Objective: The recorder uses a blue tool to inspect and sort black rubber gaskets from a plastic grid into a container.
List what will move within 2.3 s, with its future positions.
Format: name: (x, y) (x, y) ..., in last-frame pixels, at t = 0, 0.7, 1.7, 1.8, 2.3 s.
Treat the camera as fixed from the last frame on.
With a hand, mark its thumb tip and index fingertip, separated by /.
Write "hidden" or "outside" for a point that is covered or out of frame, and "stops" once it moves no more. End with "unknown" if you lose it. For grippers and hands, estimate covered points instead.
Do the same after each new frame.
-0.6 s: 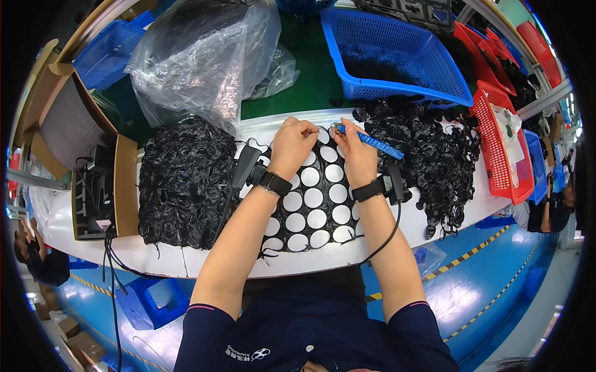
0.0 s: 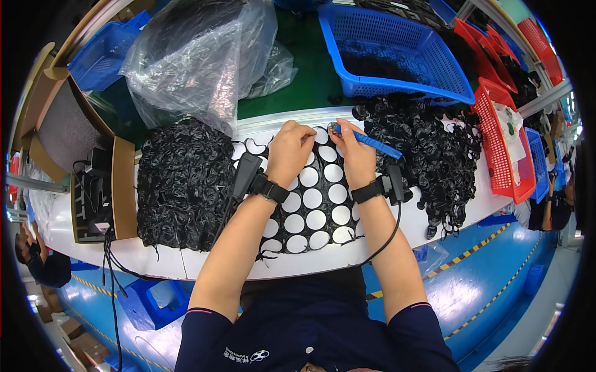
blue utility knife: (369, 141) (370, 142) (356, 147) (356, 147) (350, 154)
left hand: (312, 138)/(312, 132) (309, 161)/(316, 147) stops
right hand: (346, 125)/(337, 121) (346, 126)/(337, 121) (327, 146)/(323, 141) stops

